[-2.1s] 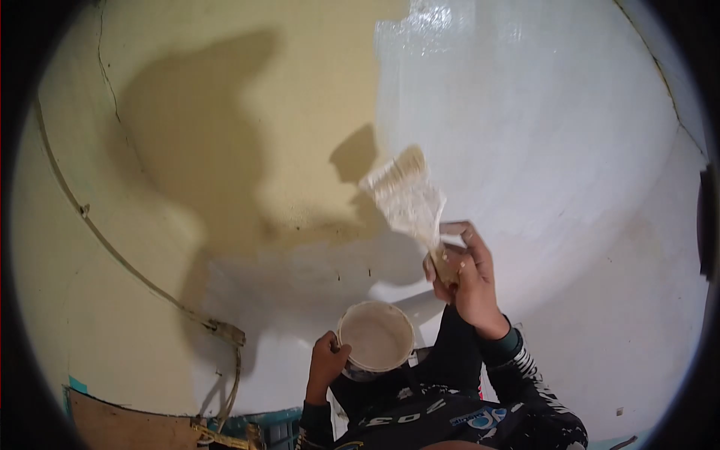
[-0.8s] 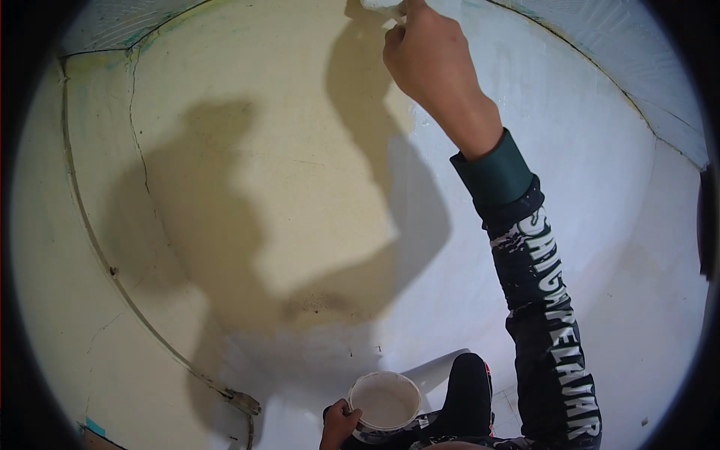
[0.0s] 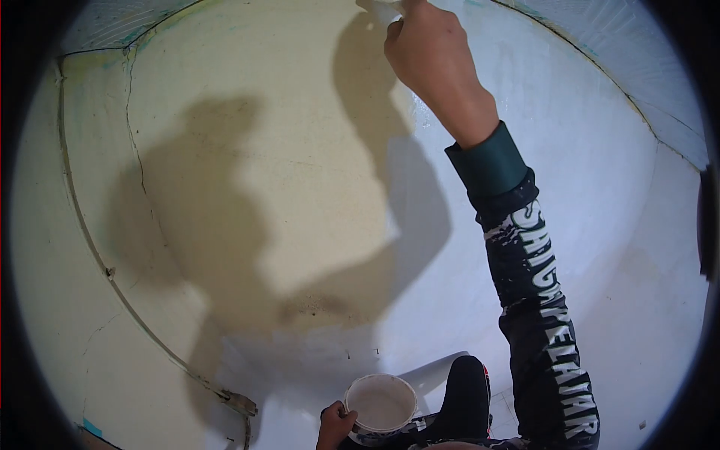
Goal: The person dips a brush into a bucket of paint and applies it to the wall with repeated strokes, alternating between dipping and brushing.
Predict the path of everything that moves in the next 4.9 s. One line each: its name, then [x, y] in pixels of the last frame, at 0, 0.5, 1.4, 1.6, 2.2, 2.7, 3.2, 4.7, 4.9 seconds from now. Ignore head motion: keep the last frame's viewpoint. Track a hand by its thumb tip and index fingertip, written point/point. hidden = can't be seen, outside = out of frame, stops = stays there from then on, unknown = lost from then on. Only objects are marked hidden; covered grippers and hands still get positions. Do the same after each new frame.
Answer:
wide paintbrush: [389, 8] [394, 6] [403, 155] [401, 75] [424, 178] [423, 118] [433, 168] [431, 177] [411, 214]
right hand: [410, 26]/[416, 17] [419, 19]/[422, 14] [434, 148]/[437, 143] [456, 60]/[465, 70] [439, 233]/[440, 208] [444, 175]/[441, 146] [467, 219]/[458, 197] [448, 224]/[443, 204] [424, 268]/[421, 234]

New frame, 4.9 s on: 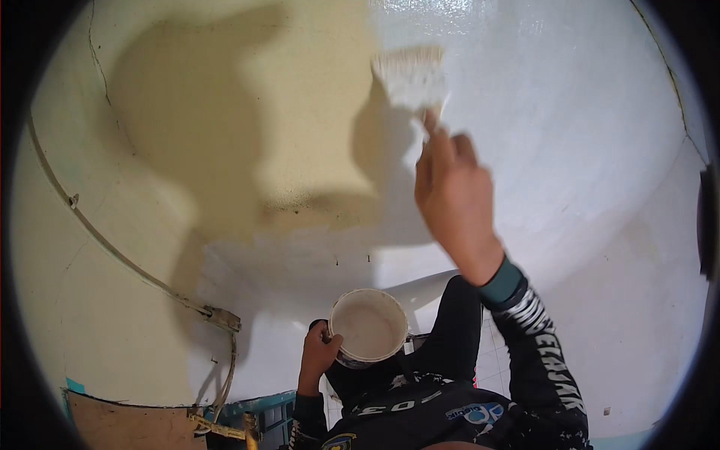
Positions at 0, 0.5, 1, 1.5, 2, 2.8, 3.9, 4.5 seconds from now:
wide paintbrush: [417, 88] [388, 266] [376, 330] [369, 332] [384, 317] [390, 270] [386, 261] [381, 231]
right hand: [430, 159]/[430, 115] [405, 283]/[403, 269] [400, 334]/[388, 326] [386, 338]/[374, 332] [405, 317]/[404, 316] [396, 290]/[393, 292] [389, 281]/[389, 282] [381, 248]/[384, 251]

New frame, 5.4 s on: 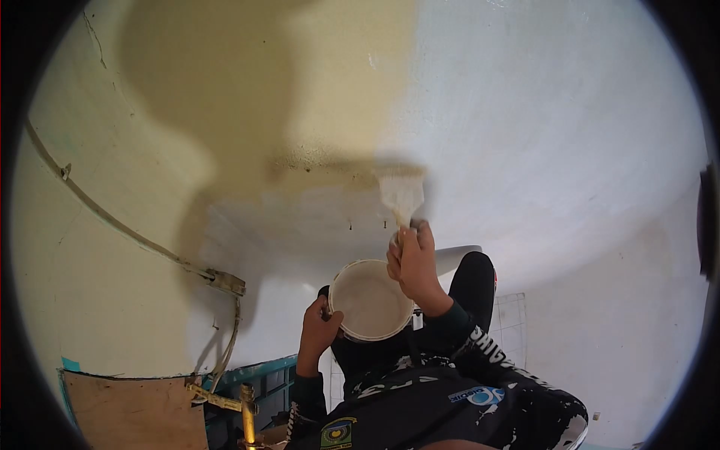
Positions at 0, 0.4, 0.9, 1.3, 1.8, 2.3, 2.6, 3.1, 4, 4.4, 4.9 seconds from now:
wide paintbrush: [402, 198] [403, 226] [411, 82] [407, 138] [399, 234] [395, 235] [393, 216] [394, 233] [396, 224] [416, 232] [390, 223]
right hand: [403, 226]/[404, 225] [402, 243]/[404, 251] [410, 120]/[413, 130] [410, 177]/[413, 178] [402, 253]/[403, 255] [397, 247]/[401, 254] [391, 232]/[397, 241] [397, 247]/[399, 251] [394, 239]/[397, 245] [434, 252]/[437, 240] [411, 233]/[410, 228]

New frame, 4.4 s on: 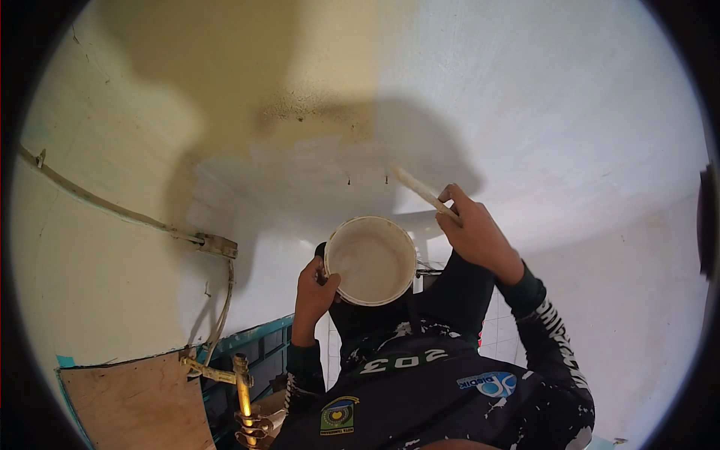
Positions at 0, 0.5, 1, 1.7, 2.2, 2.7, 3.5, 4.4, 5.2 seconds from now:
wide paintbrush: [423, 191] [393, 179] [400, 172] [406, 156] [411, 189] [416, 181] [368, 183] [361, 176] [367, 176]
right hand: [442, 214]/[445, 201] [416, 191]/[415, 185] [423, 185]/[424, 183] [433, 184]/[434, 171] [422, 220]/[426, 203] [424, 213]/[429, 198] [394, 211]/[393, 192] [385, 208]/[386, 189] [396, 198]/[395, 183]

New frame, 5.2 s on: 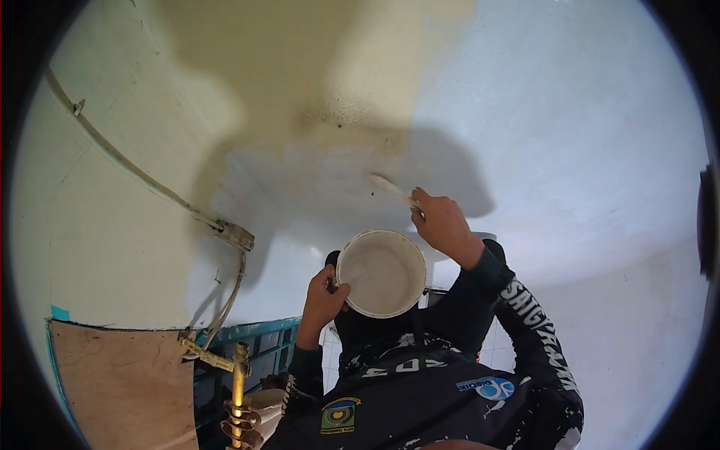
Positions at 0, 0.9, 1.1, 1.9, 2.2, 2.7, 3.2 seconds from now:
wide paintbrush: [393, 188] [428, 228] [406, 273] [377, 255] [380, 256] [432, 256] [435, 249]
white paint bucket: [381, 273] [384, 275] [386, 277] [385, 264] [386, 263] [394, 253] [406, 249]
left hand: [348, 285]/[341, 284] [351, 287]/[340, 288] [353, 287]/[343, 288] [354, 271]/[344, 267] [354, 267]/[346, 265] [362, 267]/[355, 270] [369, 256]/[357, 263]
right hand: [418, 211]/[418, 198] [462, 251]/[462, 237] [434, 287]/[428, 273] [386, 273]/[387, 257] [388, 269]/[390, 258] [461, 274]/[452, 278] [459, 277]/[451, 277]

